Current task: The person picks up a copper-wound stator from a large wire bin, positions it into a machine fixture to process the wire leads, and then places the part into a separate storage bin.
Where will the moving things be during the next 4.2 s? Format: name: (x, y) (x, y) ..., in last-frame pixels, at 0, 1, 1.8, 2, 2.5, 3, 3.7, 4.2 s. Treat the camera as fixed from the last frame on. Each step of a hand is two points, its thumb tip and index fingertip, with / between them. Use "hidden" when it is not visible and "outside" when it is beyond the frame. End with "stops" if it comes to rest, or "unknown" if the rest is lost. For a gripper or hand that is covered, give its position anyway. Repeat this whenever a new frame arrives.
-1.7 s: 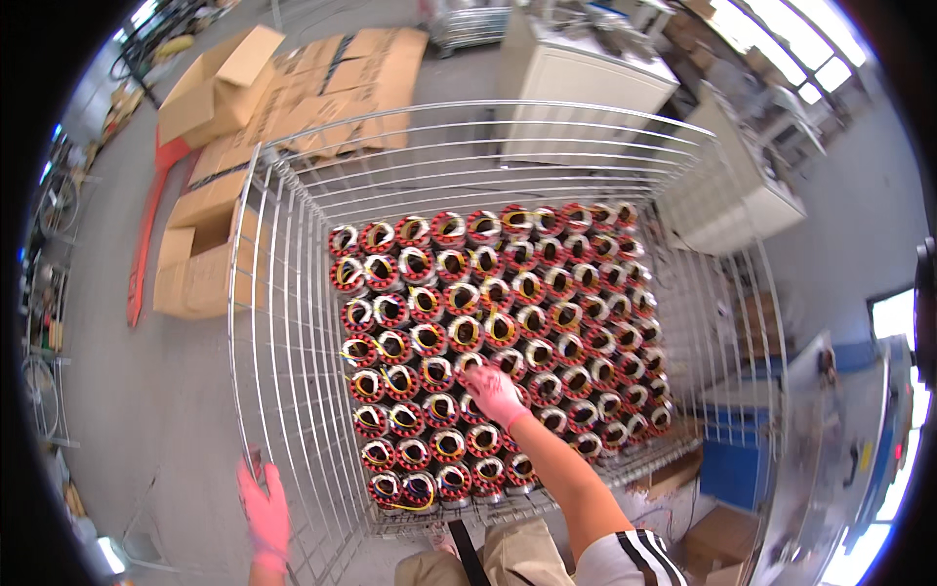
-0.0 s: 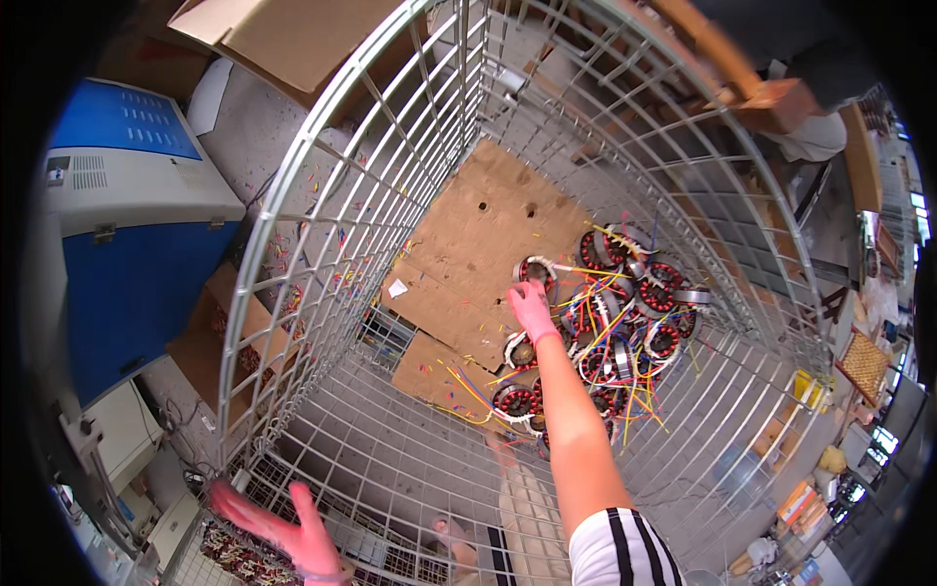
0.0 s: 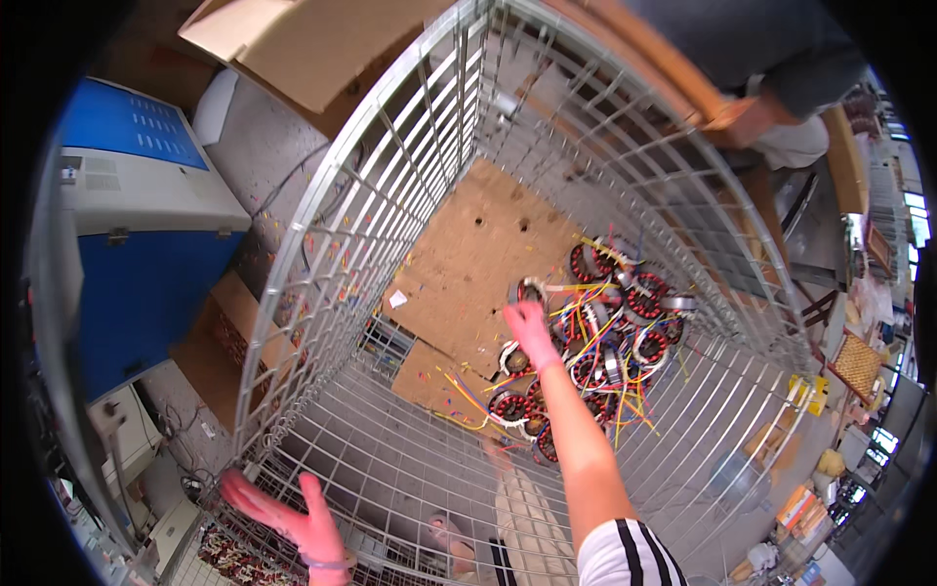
left hand: (296, 482)/(228, 476) outside outside unknown
right hand: (501, 314)/(506, 314) outside unknown

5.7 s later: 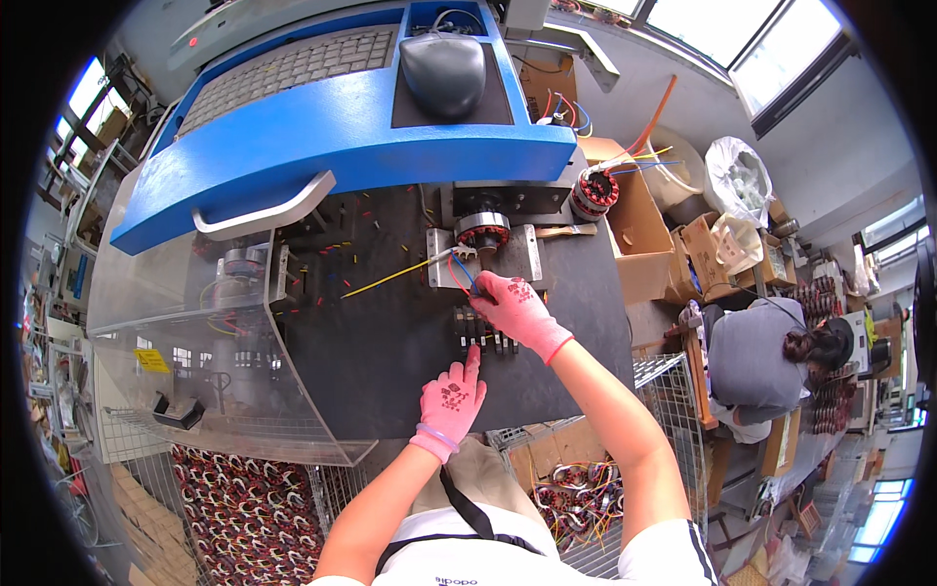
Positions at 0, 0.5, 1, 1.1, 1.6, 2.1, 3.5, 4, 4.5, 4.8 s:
clear sliding safety cover: (202, 359) (202, 359) (202, 359) (202, 359) (202, 359) (202, 359) (264, 346) (488, 294) (521, 328) (521, 328)
left hand: (481, 386)/(471, 349) (396, 322)/(400, 307) (469, 382)/(460, 351) (478, 388)/(463, 351) (473, 390)/(463, 354) (471, 420)/(459, 384) (405, 494)/(405, 477) (275, 434)/(261, 415) (275, 382)/(262, 357) (283, 385)/(271, 361)
right hand: (473, 301)/(480, 296) (464, 306)/(471, 297) (448, 308)/(453, 315) (465, 309)/(471, 308) (464, 311)/(474, 303) (510, 241)/(511, 207) (415, 452)/(409, 440) (660, 381)/(651, 382) (276, 424)/(265, 381) (225, 315)/(232, 317)

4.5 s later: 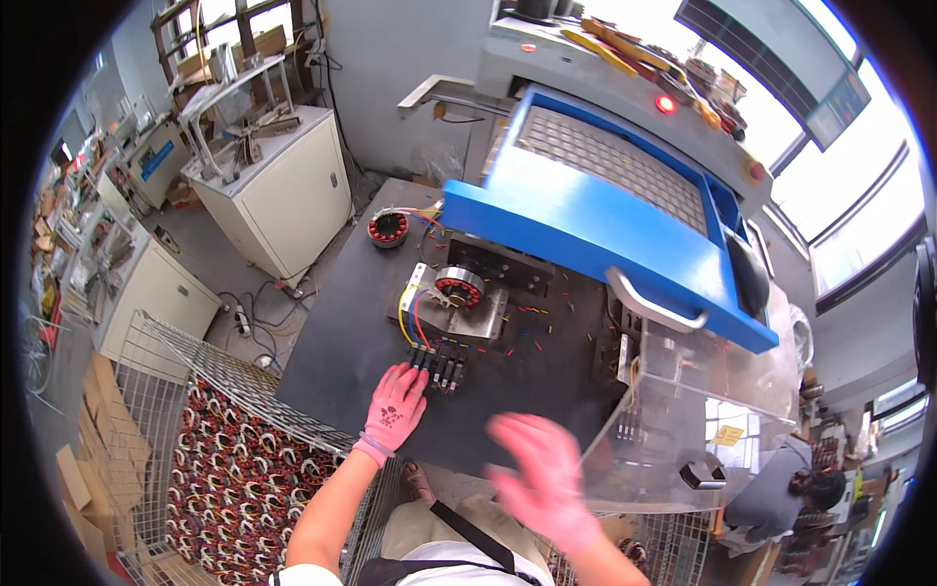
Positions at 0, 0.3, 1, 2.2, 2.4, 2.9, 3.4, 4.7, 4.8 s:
copper-wound stator with wire leads: (460, 287) (460, 287) (389, 461) outside outside outside (193, 501) stops
left hand: (425, 399)/(430, 372) (430, 405)/(434, 379) (356, 439)/(404, 419) outside outside outside outside outside outside
right hand: (529, 458)/(541, 418) (432, 320)/(418, 320) (412, 436)/(417, 404) outside outside outside (216, 504)/(210, 499) (244, 529)/(240, 524) (270, 541)/(266, 536)

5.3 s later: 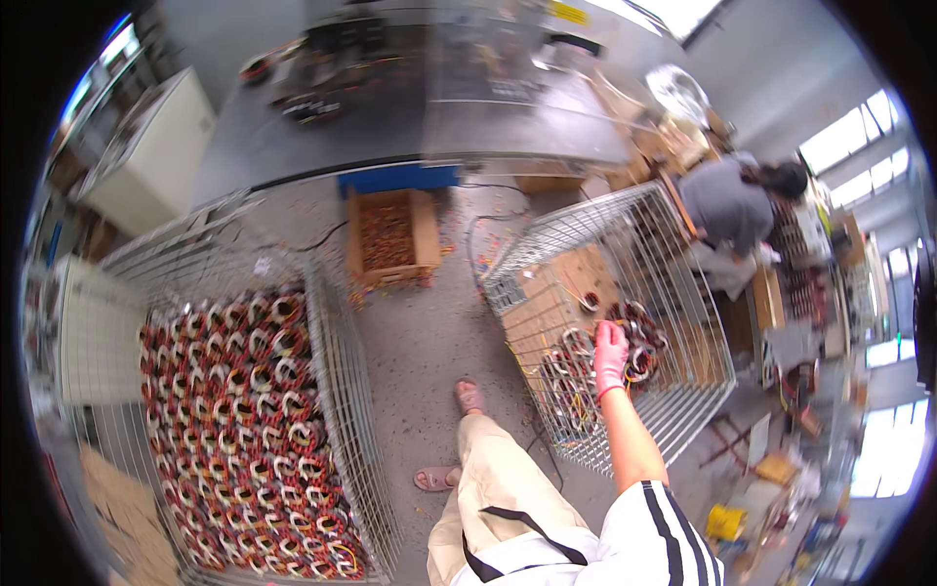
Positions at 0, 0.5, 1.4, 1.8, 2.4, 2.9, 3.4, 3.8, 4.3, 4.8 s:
copper-wound stator with wire leads: (590, 302) (590, 302) (589, 315) (613, 286) (546, 236) (424, 117) (315, 66) (317, 54) stops
left hand: (273, 582)/(247, 585) (544, 264)/(526, 237) (540, 261)/(526, 228) (573, 250)/(571, 259) (176, 236)/(200, 243) (282, 103)/(287, 108) (275, 135)/(273, 130) (295, 117)/(293, 112) (314, 131)/(310, 114) (321, 157)/(319, 137)
right hand: (599, 327)/(597, 325) (593, 348)/(591, 353) (589, 319)/(593, 319) (600, 278)/(587, 290) (536, 210)/(536, 211) (420, 118)/(427, 115) (315, 81)/(329, 67) (319, 66)/(326, 50) (312, 90)/(315, 100) (314, 101)/(319, 103)

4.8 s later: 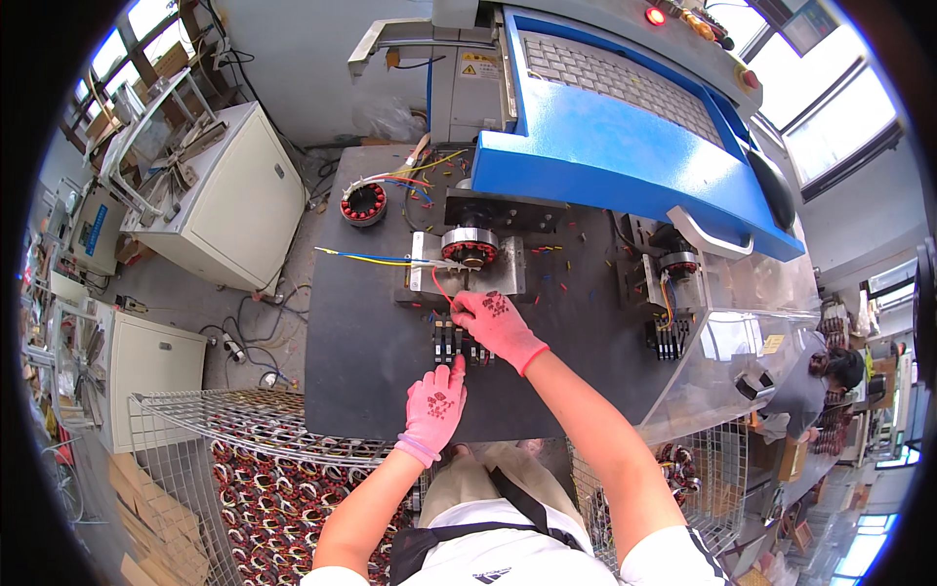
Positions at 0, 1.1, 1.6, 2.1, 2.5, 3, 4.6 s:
left hand: (462, 389)/(459, 359) (454, 393)/(449, 362) (319, 258)/(354, 246) (452, 389)/(439, 353) (445, 394)/(436, 360) (428, 390)/(406, 360) (663, 395)/(654, 363)
right hand: (456, 317)/(460, 312) (452, 311)/(460, 308) (445, 301)/(441, 312) (449, 315)/(453, 310) (440, 319)/(446, 312) (624, 369)/(626, 334) (659, 352)/(669, 327)

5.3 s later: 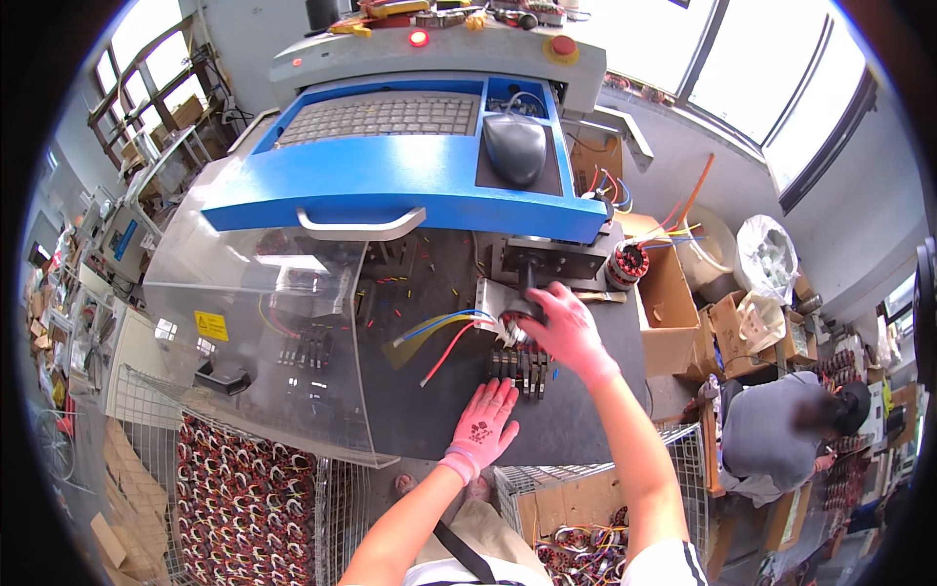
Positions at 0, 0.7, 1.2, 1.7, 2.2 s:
copper-wound stator with wire leads: (521, 322) outside outside outside (214, 533)
left hand: (513, 424)/(509, 389) (345, 568)/(395, 551) outside outside outside
right hand: (523, 323)/(530, 293) (373, 517)/(365, 508) outside outside (226, 538)/(225, 535)

